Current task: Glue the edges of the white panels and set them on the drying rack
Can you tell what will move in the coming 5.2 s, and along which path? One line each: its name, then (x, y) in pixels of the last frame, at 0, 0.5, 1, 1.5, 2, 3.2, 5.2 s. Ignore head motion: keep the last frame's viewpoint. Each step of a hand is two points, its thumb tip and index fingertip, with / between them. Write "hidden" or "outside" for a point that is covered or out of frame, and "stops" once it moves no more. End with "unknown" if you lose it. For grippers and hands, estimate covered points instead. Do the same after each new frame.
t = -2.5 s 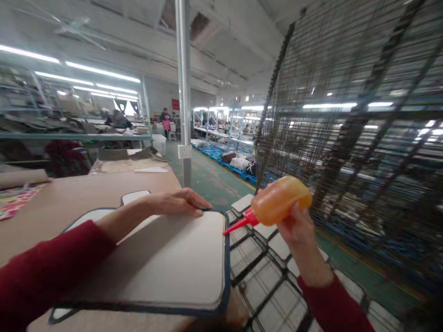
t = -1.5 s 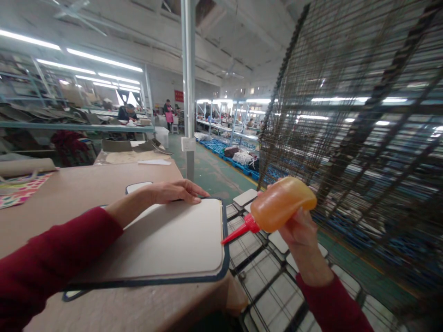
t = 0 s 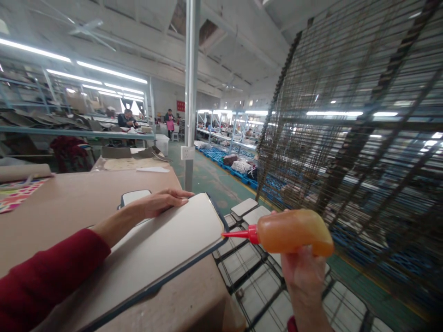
amber glue bottle with red nozzle: (292, 232) (289, 229) (280, 227) (269, 224) (261, 224) (261, 234) (256, 247)
white panel with dark blue trim: (149, 258) (159, 260) (163, 264) (163, 269) (166, 269) (176, 247) (181, 217)
left hand: (190, 204)/(199, 199) (190, 206)/(196, 197) (188, 209)/(192, 200) (188, 209)/(190, 202) (185, 205)/(190, 199) (185, 190)/(187, 185) (159, 193)/(160, 189)
right hand: (304, 241)/(307, 217) (299, 233)/(301, 221) (287, 231)/(294, 217) (277, 226)/(280, 212) (271, 225)/(269, 217) (272, 237)/(267, 221) (262, 250)/(269, 235)

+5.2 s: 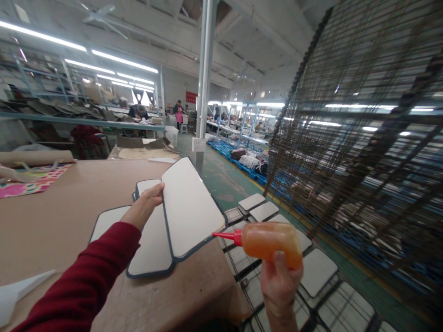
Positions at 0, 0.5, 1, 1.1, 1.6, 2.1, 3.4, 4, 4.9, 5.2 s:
amber glue bottle with red nozzle: (270, 243) (293, 222) (287, 220) (286, 220) (287, 222) (236, 230) (297, 229) (307, 206) (311, 216) (310, 220)
white panel with dark blue trim: (192, 207) (191, 207) (193, 211) (193, 211) (201, 207) (209, 204) (196, 221) (182, 233) (185, 230) (184, 230)
left hand: (172, 183)/(173, 179) (166, 179)/(164, 174) (170, 178)/(170, 172) (169, 179)/(170, 173) unknown
right hand: (276, 246)/(284, 232) (307, 224)/(304, 212) (298, 223)/(298, 210) (297, 223)/(297, 211) (304, 222)/(289, 211) (251, 227)/(240, 220) (315, 230)/(300, 220) (321, 209)/(317, 200) (330, 222)/(316, 200) (330, 226)/(315, 199)

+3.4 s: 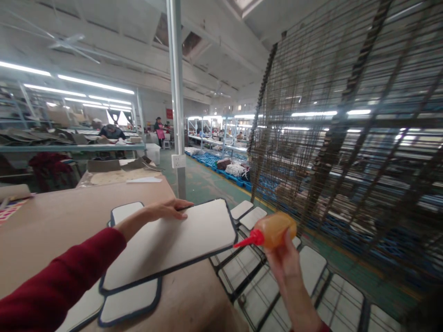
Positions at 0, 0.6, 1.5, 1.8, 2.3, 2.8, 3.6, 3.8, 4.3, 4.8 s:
amber glue bottle with red nozzle: (274, 231) (276, 208) (279, 216) (278, 220) (280, 224) (281, 228) (285, 232) (283, 233) (280, 225) (275, 227)
white panel with dark blue trim: (176, 242) (161, 257) (163, 253) (162, 253) (161, 252) (157, 255) (154, 264) (156, 268) (161, 268) (166, 268)
left hand: (187, 220)/(195, 211) (182, 220)/(190, 216) (182, 225)/(197, 220) (179, 226)/(198, 224) (176, 228)/(195, 224) (173, 228)/(191, 224) (173, 229)/(188, 220) (173, 230)/(187, 221) (175, 234)/(190, 222) (175, 236)/(188, 225)
right hand: (287, 229)/(276, 221) (286, 209)/(285, 200) (292, 219)/(282, 200) (291, 223)/(281, 200) (294, 228)/(284, 202) (294, 232)/(285, 206) (293, 238)/(297, 218) (291, 238)/(299, 219) (286, 227)/(291, 213) (280, 230)/(287, 216)

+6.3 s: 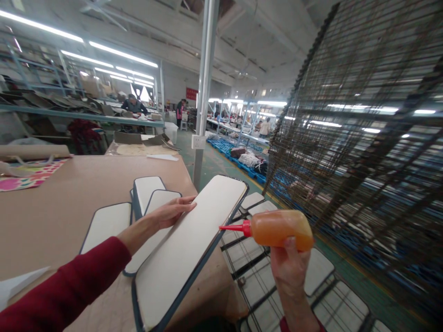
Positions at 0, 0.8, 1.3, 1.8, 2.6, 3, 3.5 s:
amber glue bottle with red nozzle: (280, 230) (279, 232) (280, 235) (275, 240) (272, 193) (246, 238) (275, 221)
white panel with dark blue trim: (187, 247) (195, 235) (201, 224) (201, 215) (205, 227) (204, 222) (209, 229)
left hand: (199, 207)/(205, 200) (204, 199)/(208, 194) (207, 192)/(210, 190) (206, 187)/(209, 186) (213, 194)/(214, 188) (208, 197)/(213, 186) (220, 202)/(227, 192)
right hand: (288, 234)/(290, 218) (287, 237)/(290, 217) (288, 241)/(290, 216) (285, 244)/(285, 221) (278, 193)/(292, 187) (254, 242)/(263, 225) (279, 223)/(293, 216)

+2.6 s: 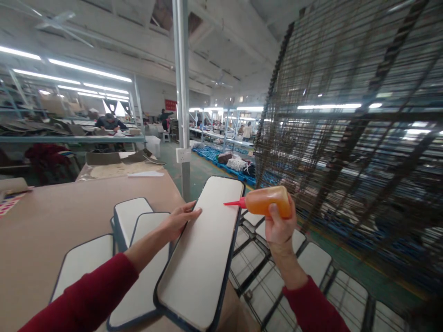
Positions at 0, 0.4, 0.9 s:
amber glue bottle with red nozzle: (267, 202) (247, 254) (274, 230)
left hand: (206, 212)/(206, 204) (202, 216)/(205, 202) (215, 220)/(220, 205)
right hand: (272, 201)/(283, 193) (256, 258)/(262, 235) (278, 233)/(290, 221)

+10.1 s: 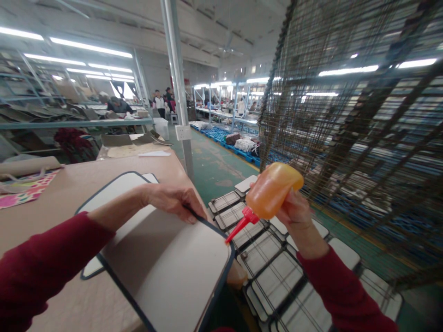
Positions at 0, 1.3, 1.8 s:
amber glue bottle with red nozzle: (272, 191) (268, 190) (262, 192)
white panel with dark blue trim: (165, 260) (148, 253) (144, 254)
left hand: (200, 229)/(211, 237) (181, 215)/(190, 222) (177, 214)/(185, 222)
right hand: (288, 189)/(273, 166) (280, 190)/(275, 173) (273, 191)/(271, 175)

